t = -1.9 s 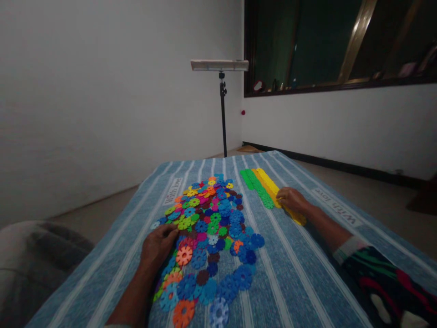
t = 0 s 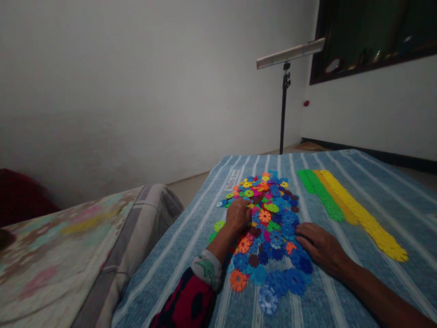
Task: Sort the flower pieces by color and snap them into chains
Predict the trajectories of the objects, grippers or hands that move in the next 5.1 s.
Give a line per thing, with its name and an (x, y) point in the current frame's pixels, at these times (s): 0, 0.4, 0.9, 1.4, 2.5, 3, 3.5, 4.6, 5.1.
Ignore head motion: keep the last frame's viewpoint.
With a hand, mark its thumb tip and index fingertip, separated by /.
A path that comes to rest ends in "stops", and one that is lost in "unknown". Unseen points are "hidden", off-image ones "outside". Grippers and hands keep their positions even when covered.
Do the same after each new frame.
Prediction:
amber flower piece: hidden hidden (261, 210) (295, 223) (354, 215) hidden hidden hidden hidden
amber flower piece: hidden hidden hidden hidden hidden hidden hidden (296, 218) (329, 213)
left hand: (249, 210)/(252, 208) (250, 209)/(252, 211) (260, 209)/(262, 209) (294, 223)/(295, 225) (245, 207)/(250, 209) (258, 208)/(258, 214) unknown
right hand: (299, 236)/(293, 237) (298, 236)/(292, 236) (297, 231)/(293, 233) (298, 223)/(293, 226) (359, 214)/(352, 216) (336, 217)/(334, 221) (329, 220)/(329, 225) (310, 225)/(303, 221) (336, 213)/(330, 218)

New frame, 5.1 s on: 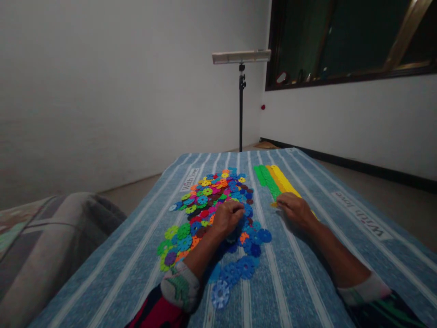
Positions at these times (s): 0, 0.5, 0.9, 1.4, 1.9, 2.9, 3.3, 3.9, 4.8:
amber flower piece: (275, 205) (293, 205) hidden hidden hidden hidden hidden hidden hidden
left hand: (242, 212)/(245, 214) (210, 203)/(212, 204) (205, 210)/(206, 211) (213, 225)/(212, 225) (209, 223)/(209, 220) (202, 227)/(206, 227) (206, 237)/(207, 238) (210, 222)/(212, 225) (251, 223)/(254, 227)
right hand: (280, 204)/(276, 209) (297, 204)/(296, 210) (295, 204)/(291, 205) (280, 212)/(282, 216) (279, 215)/(279, 218) (278, 218)/(277, 221) (277, 218)/(278, 222) (276, 217)/(274, 219) (261, 221)/(257, 224)

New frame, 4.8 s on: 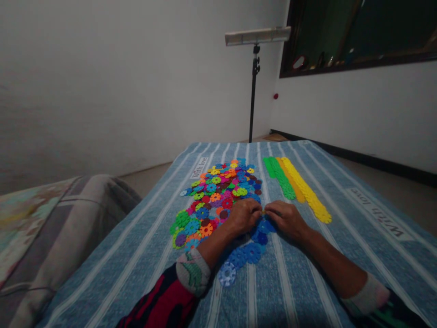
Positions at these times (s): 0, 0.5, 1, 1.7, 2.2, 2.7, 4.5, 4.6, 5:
amber flower piece: (263, 213) (296, 196) (305, 196) (303, 197) hidden hidden hidden hidden hidden
amber flower piece: hidden (241, 218) (244, 218) (245, 218) (244, 216) (254, 211) hidden hidden hidden
left hand: (257, 212)/(260, 216) (235, 217)/(239, 214) (239, 218)/(241, 217) (240, 220)/(241, 220) (242, 218)/(237, 218) (252, 212)/(247, 215) (198, 224)/(199, 216) (196, 233)/(199, 221) (194, 225)/(197, 217)
right hand: (268, 210)/(263, 213) (299, 192)/(295, 194) (308, 193)/(305, 197) (306, 195)/(301, 196) (298, 195)/(293, 196) (267, 209)/(263, 208) (290, 205)/(291, 211) unknown

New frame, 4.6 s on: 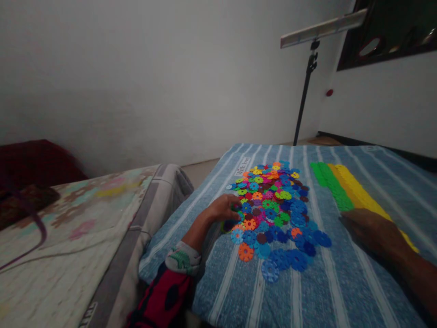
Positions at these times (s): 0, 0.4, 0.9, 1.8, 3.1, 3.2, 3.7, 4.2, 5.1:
left hand: (239, 220)/(241, 209) (237, 212)/(239, 206) (233, 204)/(236, 200) (278, 227)/(280, 225) (252, 196)/(258, 195) (255, 195)/(260, 195) (264, 198)/(265, 196) (251, 185)/(251, 186) (249, 181)/(250, 186)

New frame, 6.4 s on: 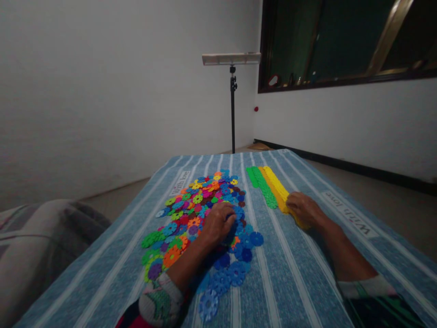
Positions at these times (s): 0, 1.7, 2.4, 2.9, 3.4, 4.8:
right hand: (289, 205)/(289, 212) (269, 219)/(270, 226) (269, 221)/(269, 227) (268, 221)/(269, 229) (267, 219)/(267, 226) (291, 205)/(290, 211)

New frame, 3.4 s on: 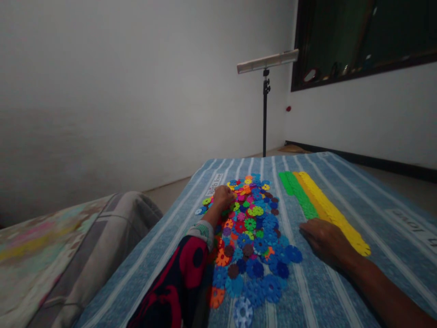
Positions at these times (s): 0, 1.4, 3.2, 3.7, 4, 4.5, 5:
amber flower piece: hidden hidden hidden hidden hidden (274, 218) (296, 225)
left hand: (231, 196)/(233, 197) (255, 210)/(258, 211) unknown
right hand: (304, 229)/(304, 237) (336, 216)/(334, 223) (323, 222)/(318, 222) (322, 222)/(316, 223) (321, 222)/(315, 222) (296, 224)/(291, 220) (302, 223)/(299, 228)

